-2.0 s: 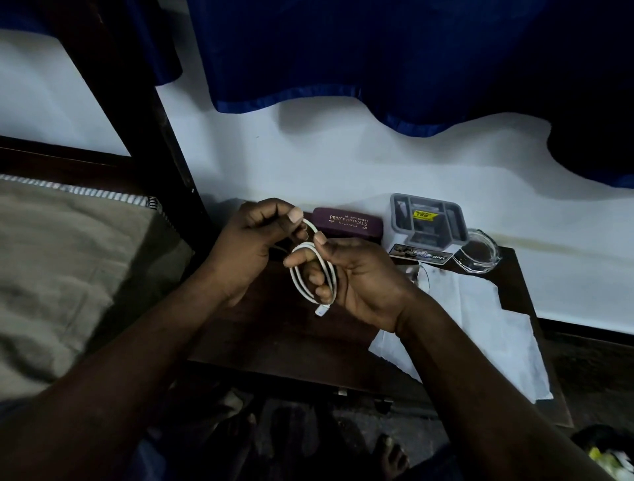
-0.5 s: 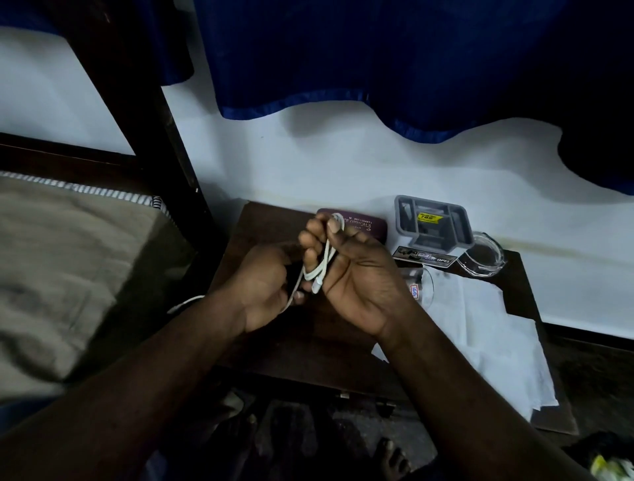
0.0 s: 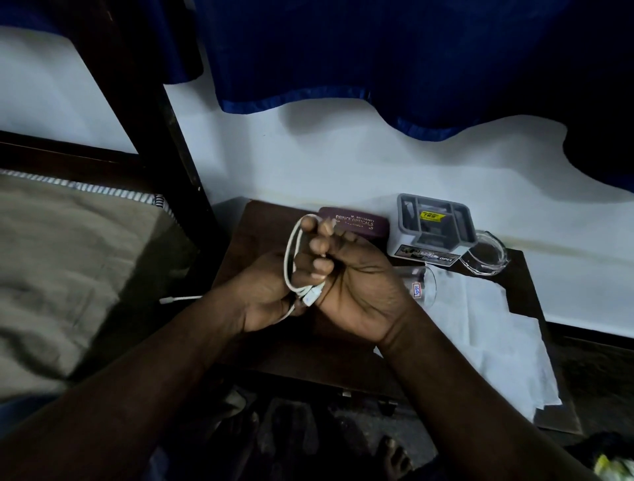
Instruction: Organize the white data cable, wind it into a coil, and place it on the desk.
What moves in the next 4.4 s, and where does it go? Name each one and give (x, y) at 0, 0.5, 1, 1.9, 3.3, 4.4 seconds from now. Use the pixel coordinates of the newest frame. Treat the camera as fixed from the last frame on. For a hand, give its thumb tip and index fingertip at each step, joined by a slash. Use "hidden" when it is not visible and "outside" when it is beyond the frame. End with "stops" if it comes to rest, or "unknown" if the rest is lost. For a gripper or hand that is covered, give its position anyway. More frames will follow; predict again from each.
white data cable: (301, 266) (321, 254) (336, 260) (356, 245) (327, 280) (323, 259)
left hand: (338, 286)/(327, 268) (295, 231)/(305, 249) (330, 258)/(336, 281) (347, 267)/(340, 263) (321, 233)/(320, 249) (316, 220)/(317, 247)
right hand: (307, 232)/(297, 225) (310, 232)/(300, 235) (338, 216)/(323, 210) (346, 225)/(342, 215) (321, 253)/(300, 282) (323, 245)/(296, 253)

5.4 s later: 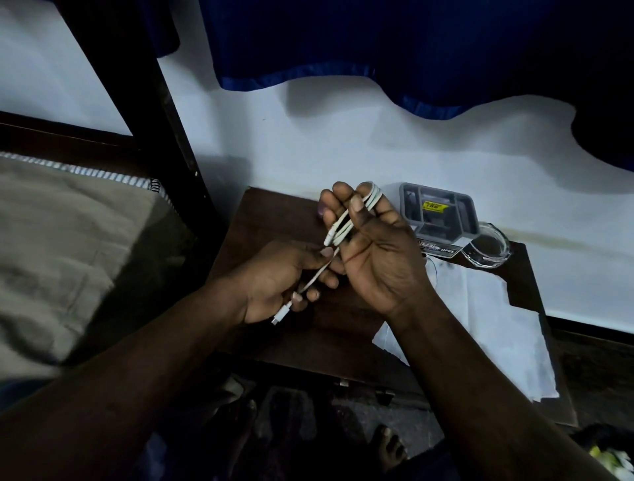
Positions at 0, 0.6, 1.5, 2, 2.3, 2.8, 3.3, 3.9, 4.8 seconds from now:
white data cable: (347, 224) (323, 247) (332, 245) (320, 251) (323, 266) (311, 254) (300, 253) (307, 251) (317, 252)
left hand: (332, 253)/(343, 270) (330, 250)/(329, 244) (329, 224)/(323, 224) (310, 222)/(310, 224) (325, 231)/(330, 229) (316, 215)/(318, 226) (305, 206)/(313, 224) (305, 202)/(315, 220) (315, 221)/(313, 213)
right hand: (349, 205)/(353, 192) (331, 219)/(321, 243) (314, 255)/(309, 256) (333, 229)/(330, 216) (333, 230)/(332, 219) (337, 231)/(335, 220) (341, 235)/(328, 226) (316, 256)/(320, 244) (322, 251)/(324, 239)

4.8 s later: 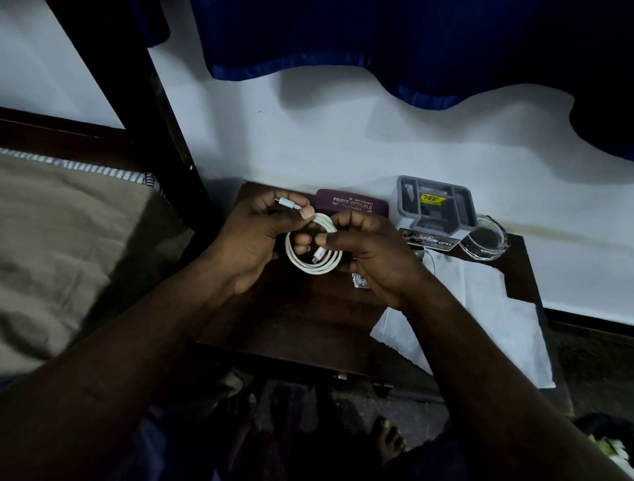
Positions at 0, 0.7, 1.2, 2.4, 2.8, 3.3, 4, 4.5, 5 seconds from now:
white data cable: (314, 245) (329, 242) (307, 243) (310, 246) (303, 248) (315, 230) (321, 227) (313, 229) (314, 227)
left hand: (312, 214)/(310, 206) (318, 227)/(316, 220) (294, 218)/(310, 216) (304, 216)/(302, 227) (305, 216)/(313, 228) (303, 228)/(305, 206) (309, 224)/(311, 217) (306, 211)/(316, 212) (303, 207)/(318, 210)
right hand: (318, 244)/(320, 232) (332, 227)/(338, 223) (325, 249)/(321, 217) (322, 242)/(321, 221) (321, 249)/(307, 237) (333, 216)/(331, 205) (325, 219)/(341, 214) (342, 217)/(338, 209) (335, 217)/(332, 208)

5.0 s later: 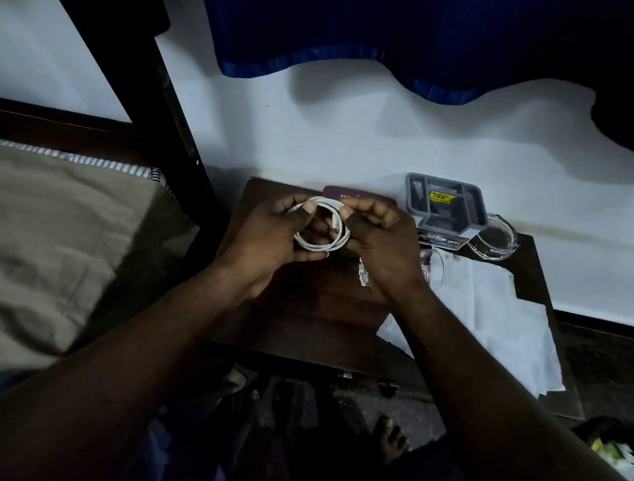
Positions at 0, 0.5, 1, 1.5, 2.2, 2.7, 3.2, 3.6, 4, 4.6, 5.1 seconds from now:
white data cable: (322, 224) (320, 229) (323, 228) (320, 221) (324, 229) (304, 232) (325, 227) (320, 229) (329, 230) (321, 233) (316, 238)
left hand: (312, 204)/(326, 207) (313, 210)/(321, 215) (306, 208)/(317, 204) (292, 205)/(307, 202) (314, 219)/(316, 216) (291, 218)/(283, 213) (311, 220)/(307, 194) (308, 215)/(310, 188) (292, 195)/(318, 188) (324, 229)/(327, 213) (306, 234)/(315, 223)
right hand: (344, 214)/(341, 205) (341, 230)/(336, 196) (346, 225)/(337, 197) (342, 223)/(338, 189) (345, 223)/(338, 215) (324, 230)/(315, 198) (345, 223)/(346, 196) (345, 228)/(335, 206) (353, 227)/(344, 196) (346, 223)/(339, 188) (341, 228)/(327, 203)

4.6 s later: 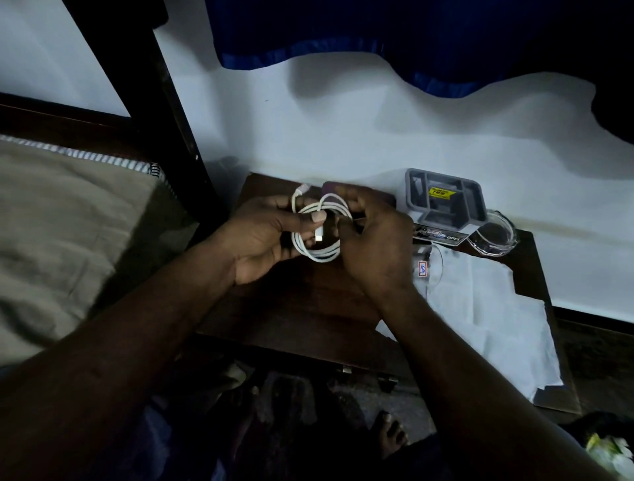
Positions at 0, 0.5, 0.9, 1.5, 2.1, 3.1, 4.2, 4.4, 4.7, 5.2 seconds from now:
white data cable: (320, 228) (315, 233) (320, 235) (328, 227) (322, 238) (293, 211) (287, 207) (286, 208) (287, 206) (292, 194)
left hand: (323, 224)/(326, 208) (305, 229)/(314, 218) (309, 234)/(309, 229) (293, 227)/(314, 220) (311, 231)/(310, 221) (288, 191)/(267, 200) (275, 194)/(281, 182) (273, 190)/(281, 185) (270, 189)/(274, 185) (281, 201)/(284, 192)
right hand: (345, 218)/(338, 183) (340, 223)/(326, 198) (344, 225)/(330, 198) (352, 219)/(342, 193) (337, 223)/(335, 195) (294, 211)/(310, 205) (296, 228)/(293, 215) (298, 229)/(293, 219) (300, 227)/(297, 213) (305, 215)/(302, 202)

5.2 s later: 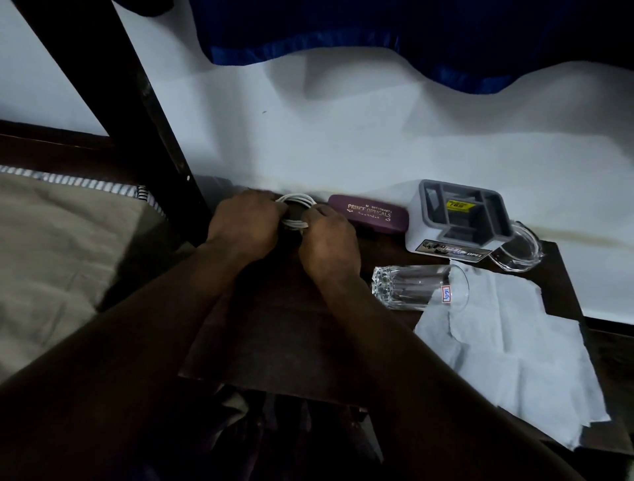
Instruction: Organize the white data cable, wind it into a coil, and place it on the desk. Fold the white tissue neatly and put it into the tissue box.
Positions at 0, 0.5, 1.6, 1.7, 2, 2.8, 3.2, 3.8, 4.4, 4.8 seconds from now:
clear drinking glass: (419, 288) (419, 288) (441, 292) (438, 288) (431, 282) (405, 266) (397, 256) (398, 250) (400, 246) (403, 248)
left hand: (283, 221)/(287, 211) (294, 233)/(294, 200) (443, 324)/(447, 275) (441, 316)/(446, 260) (436, 311)/(440, 249) (403, 301)/(400, 254) (400, 296)/(396, 243) (395, 282)/(390, 234) (391, 278)/(390, 220) (379, 280)/(394, 225)
right hand: (311, 235)/(307, 221) (318, 240)/(320, 225) (491, 355)/(499, 352) (489, 340)/(498, 342) (469, 318)/(478, 319) (452, 315)/(464, 318) (444, 317)/(459, 318) (436, 322)/(449, 317) (445, 324)/(456, 318) (452, 322)/(463, 320)

